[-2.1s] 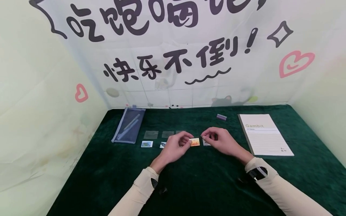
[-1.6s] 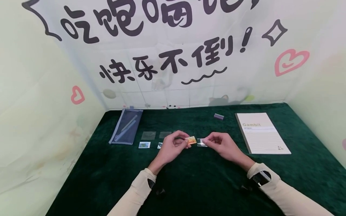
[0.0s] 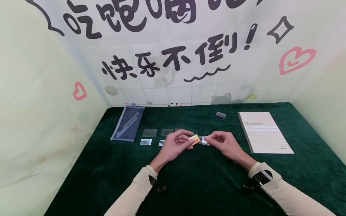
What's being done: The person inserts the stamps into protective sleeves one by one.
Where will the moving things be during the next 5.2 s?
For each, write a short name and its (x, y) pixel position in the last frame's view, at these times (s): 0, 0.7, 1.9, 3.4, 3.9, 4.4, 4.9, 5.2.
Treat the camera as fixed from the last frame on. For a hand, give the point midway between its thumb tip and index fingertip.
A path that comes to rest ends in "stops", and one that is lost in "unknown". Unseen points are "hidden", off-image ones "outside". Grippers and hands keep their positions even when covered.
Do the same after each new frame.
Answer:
orange stamp: (195, 139) (195, 140) (195, 142) (197, 144) (198, 142) (198, 141) (200, 144) (200, 145)
left hand: (194, 138) (194, 140) (195, 141) (197, 143) (195, 139) (194, 143) (197, 145) (197, 146)

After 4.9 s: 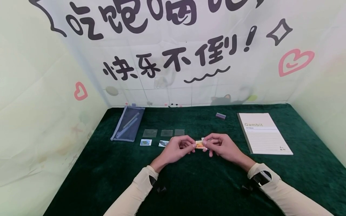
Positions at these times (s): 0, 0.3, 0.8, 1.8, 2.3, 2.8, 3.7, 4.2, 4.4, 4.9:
orange stamp: (200, 145) (200, 145) (201, 146) (200, 143) (192, 140) stops
clear stamp sleeve: (202, 145) (201, 145) (202, 146) (201, 143) (193, 140) stops
white stamp with reddish picture: hidden hidden hidden hidden (180, 144) (182, 145) (185, 144) (191, 147) stops
clear stamp sleeve: (180, 132) (180, 132) (180, 132) (180, 132) (180, 132) (180, 132) (190, 134) (202, 145) (200, 147) (199, 153)
left hand: (197, 146) (197, 147) (198, 147) (193, 142) (183, 144) (184, 145) (186, 144) (193, 146) stops
right hand: (205, 143) (205, 143) (204, 144) (202, 140) (194, 139) (184, 130) (193, 135) (203, 144) (202, 147) (201, 152)

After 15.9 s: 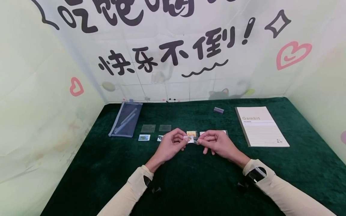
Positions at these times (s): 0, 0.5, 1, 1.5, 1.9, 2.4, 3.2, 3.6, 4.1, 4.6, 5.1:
white stamp with reddish picture: (189, 139) (189, 139) (189, 138) (189, 138) (190, 139) (190, 140) (190, 140) (191, 142) (191, 141) (194, 141) (196, 142)

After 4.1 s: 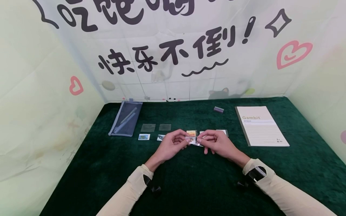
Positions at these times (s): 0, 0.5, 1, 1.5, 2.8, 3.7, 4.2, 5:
white stamp with reddish picture: (191, 140) (194, 140) (196, 141) (196, 143) (197, 144) (196, 144) (184, 134) (178, 133)
clear stamp sleeve: (197, 142) (197, 141) (197, 141) (197, 143) (198, 144) (197, 144) (185, 134) (179, 133)
left hand: (190, 139) (190, 139) (192, 143) (193, 144) (193, 145) (193, 146) (173, 134) (165, 139)
right hand: (200, 139) (200, 139) (200, 139) (199, 141) (198, 142) (198, 140) (185, 131) (176, 131)

